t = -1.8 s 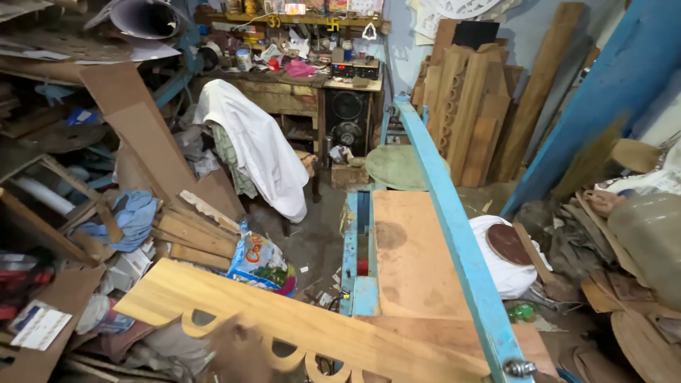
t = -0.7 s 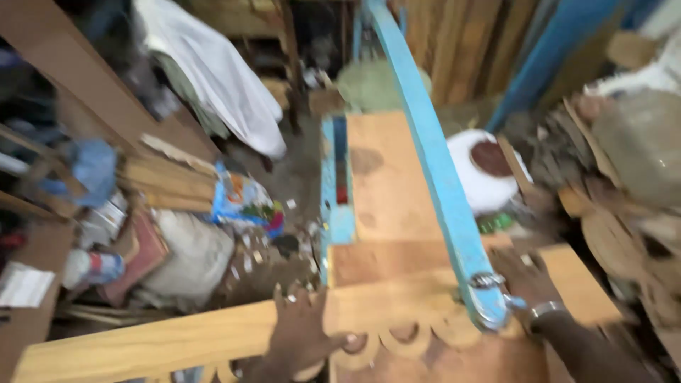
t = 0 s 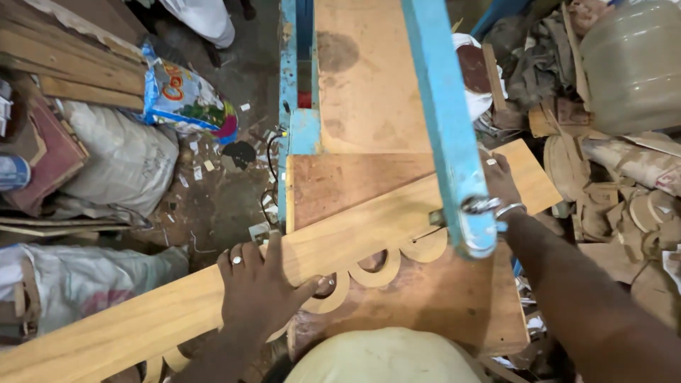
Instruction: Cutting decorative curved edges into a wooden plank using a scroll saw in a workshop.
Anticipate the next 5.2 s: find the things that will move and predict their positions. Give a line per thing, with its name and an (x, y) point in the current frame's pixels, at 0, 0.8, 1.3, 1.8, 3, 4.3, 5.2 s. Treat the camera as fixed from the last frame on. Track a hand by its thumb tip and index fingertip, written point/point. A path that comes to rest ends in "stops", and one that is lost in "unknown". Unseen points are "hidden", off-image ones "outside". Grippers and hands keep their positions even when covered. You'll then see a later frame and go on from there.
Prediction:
long wooden plank with scalloped edge: (296, 255) (299, 252) (302, 254) (300, 250) (301, 253) (307, 270) (332, 299)
left hand: (318, 283)/(274, 228) (319, 284)/(272, 231) (319, 284)/(274, 231) (323, 277)/(275, 231) (329, 279)/(276, 230) (336, 292)/(276, 249) (370, 309)/(298, 300)
right hand: (464, 179)/(456, 164) (466, 173)/(464, 149) (500, 147)/(482, 138) (472, 156)/(466, 146) (493, 161)/(470, 152) (435, 142)/(429, 128) (415, 124)/(409, 109)

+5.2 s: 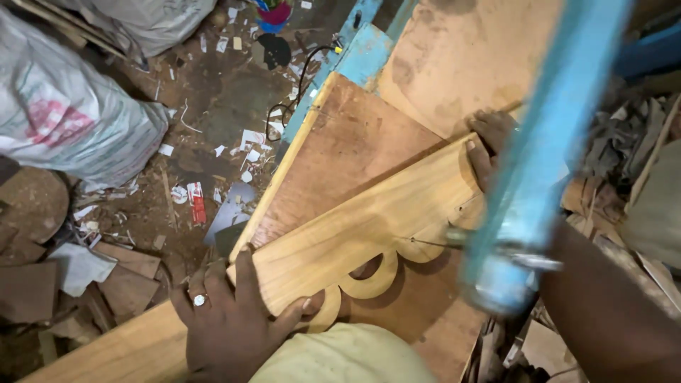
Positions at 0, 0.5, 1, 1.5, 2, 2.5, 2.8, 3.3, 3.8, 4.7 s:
long wooden plank with scalloped edge: (277, 266) (278, 269) (276, 266) (274, 265) (273, 266) (272, 261) (274, 250) (275, 226) (285, 206) (319, 191)
left hand: (307, 299)/(241, 247) (307, 300)/(240, 250) (309, 299)/(240, 250) (304, 299)/(239, 248) (302, 301)/(240, 246) (307, 307)/(241, 244) (307, 304)/(243, 246) (299, 289)/(244, 223) (308, 240)/(262, 197) (339, 223)/(301, 171)
right hand: (472, 142)/(475, 122) (471, 141)/(473, 119) (471, 136)/(471, 116) (472, 135)/(473, 116) (471, 133)/(474, 112) (469, 136)/(474, 115) (471, 138)/(475, 118) (508, 135)/(506, 136) (521, 132)/(509, 143) (501, 193)/(517, 160)

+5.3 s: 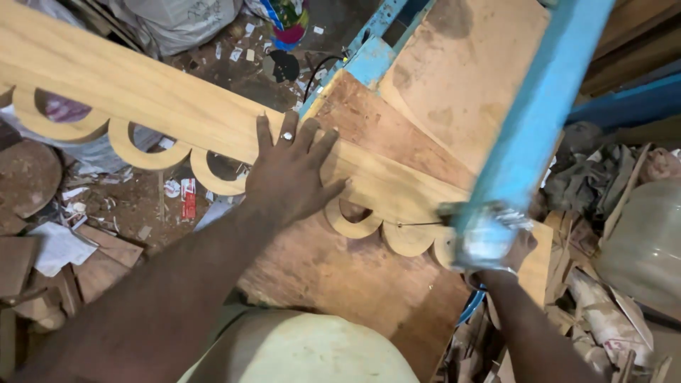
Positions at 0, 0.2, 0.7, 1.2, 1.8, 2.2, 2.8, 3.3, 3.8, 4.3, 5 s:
long wooden plank with scalloped edge: (338, 162) (344, 161) (353, 156) (364, 152) (371, 156) (379, 160) (380, 167) (381, 163) (379, 168) stops
left hand: (344, 182)/(329, 128) (349, 178)/(338, 124) (352, 173)/(352, 120) (362, 165)/(366, 116) (371, 166)/(376, 117) (376, 169)/(388, 123) (379, 174)/(396, 132) (385, 174)/(400, 133) stops
right hand: (493, 232)/(497, 204) (491, 227)/(494, 213) (478, 255)/(491, 231) (468, 264)/(488, 250) (483, 317)/(510, 310) (475, 338)/(502, 335) (458, 372)/(487, 365) (457, 365)/(479, 365) (468, 360)/(489, 359) (471, 359)/(489, 358) (465, 365)/(483, 364)

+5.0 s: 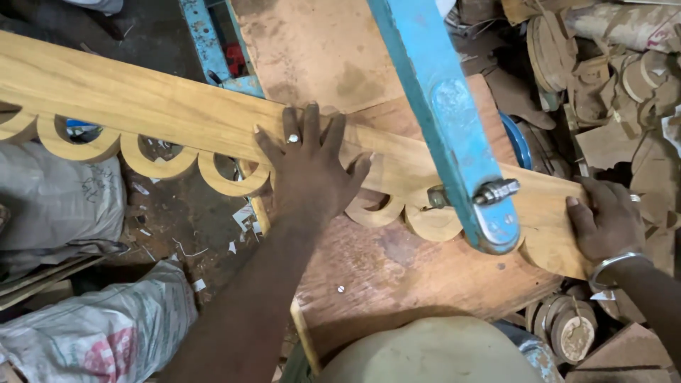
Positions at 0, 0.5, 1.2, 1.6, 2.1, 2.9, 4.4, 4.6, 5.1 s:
long wooden plank with scalloped edge: (353, 144) (352, 142) (355, 136) (357, 136) (359, 135) (364, 133) (370, 127) stops
left hand: (366, 157)/(335, 111) (367, 156)/(338, 112) (368, 152)/(339, 106) (368, 153)/(341, 104) (371, 153)/(344, 105) (380, 147)/(357, 99) stops
right hand: (573, 201)/(583, 183) (569, 203)/(583, 186) (573, 204)/(584, 186) (571, 214)/(580, 191) (572, 220)/(587, 200) (580, 221)/(596, 204) (574, 232)/(590, 210) (574, 234)/(589, 213) (569, 247)/(580, 223)

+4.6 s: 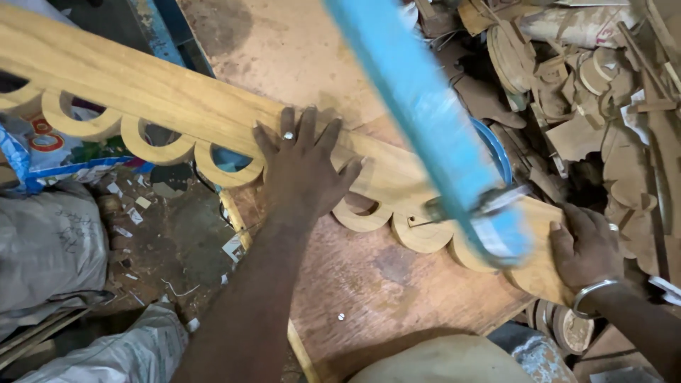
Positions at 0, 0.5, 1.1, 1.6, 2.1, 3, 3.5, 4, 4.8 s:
long wooden plank with scalloped edge: (347, 147) (347, 148) (349, 144) (356, 140) (302, 104) (343, 122) (344, 120) stops
left hand: (358, 164)/(334, 117) (357, 163)/(333, 118) (357, 157)/(336, 114) (360, 152)/(344, 107) (369, 149)/(348, 111) (382, 144)/(356, 106) stops
right hand: (558, 226)/(568, 204) (555, 240)/(561, 214) (554, 249)/(564, 225) (548, 258)/(562, 236) (538, 260)/(554, 245) (542, 263)/(558, 244) (547, 261)/(560, 242) (541, 269)/(551, 249) (536, 278)/(545, 253)

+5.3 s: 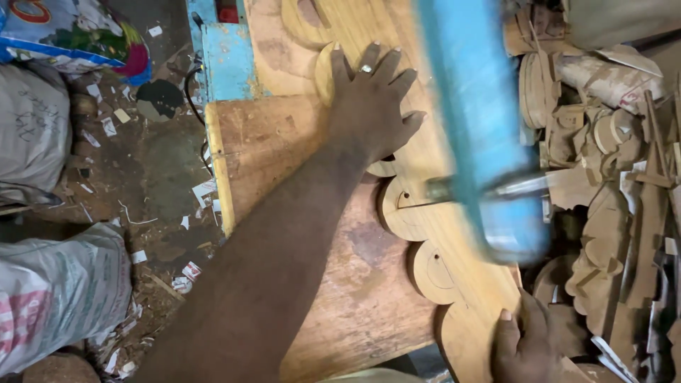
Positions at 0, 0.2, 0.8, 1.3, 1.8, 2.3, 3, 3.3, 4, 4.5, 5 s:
long wooden plank with scalloped edge: (392, 85) (395, 84) (396, 87) (398, 89) (407, 89) (410, 90) (416, 89) (413, 102) (415, 142) (400, 151) (398, 144)
left hand: (420, 115)/(409, 69) (421, 117)/(411, 71) (420, 112)/(413, 67) (425, 111)/(414, 68) (425, 117)/(409, 79) (430, 113)/(418, 73) (408, 77)/(407, 59) (363, 193)/(341, 162) (408, 276)/(367, 240) (485, 329)/(479, 311) (482, 321)/(477, 315)
right hand: (507, 315)/(523, 293) (501, 320)/(520, 299) (491, 325)/(512, 303) (489, 327)/(510, 308) (474, 340)/(497, 313) (469, 344)/(488, 316) (444, 349)/(451, 345) (438, 344)/(448, 347) (418, 129)/(402, 92) (435, 63)/(367, 46) (369, 156)/(340, 115)

